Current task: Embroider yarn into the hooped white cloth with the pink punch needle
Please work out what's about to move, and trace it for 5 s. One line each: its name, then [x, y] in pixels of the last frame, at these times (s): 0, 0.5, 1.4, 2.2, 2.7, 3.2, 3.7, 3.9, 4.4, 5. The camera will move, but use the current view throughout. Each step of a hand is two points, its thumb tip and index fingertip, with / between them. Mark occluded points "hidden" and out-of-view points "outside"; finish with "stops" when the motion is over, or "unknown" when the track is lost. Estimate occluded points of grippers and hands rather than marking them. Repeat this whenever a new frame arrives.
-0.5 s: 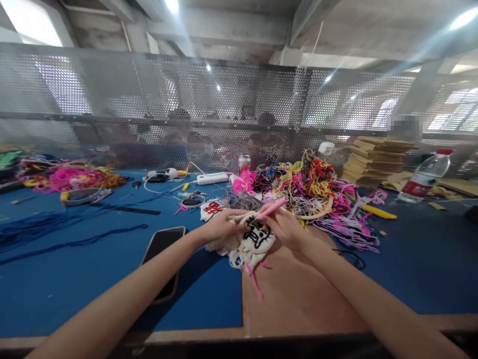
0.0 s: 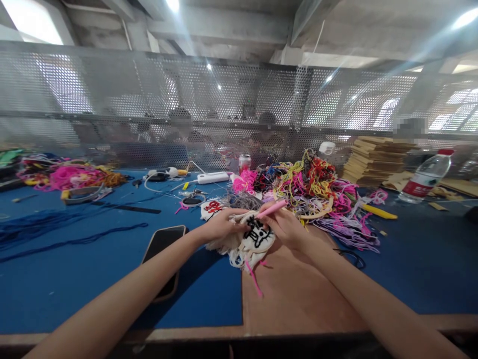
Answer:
pink punch needle: [270, 209] [265, 217] [273, 204] [271, 207] [268, 211] [274, 203] [263, 215] [261, 221] [275, 205] [263, 214]
right hand: [263, 216]/[259, 218] [260, 225]/[257, 224] [264, 212]/[262, 214] [263, 214]/[261, 216] [259, 218]/[258, 220] [265, 211]/[264, 214] [258, 222]/[257, 223] [257, 224]/[257, 226] [265, 212]/[263, 215] [259, 221]/[258, 223]

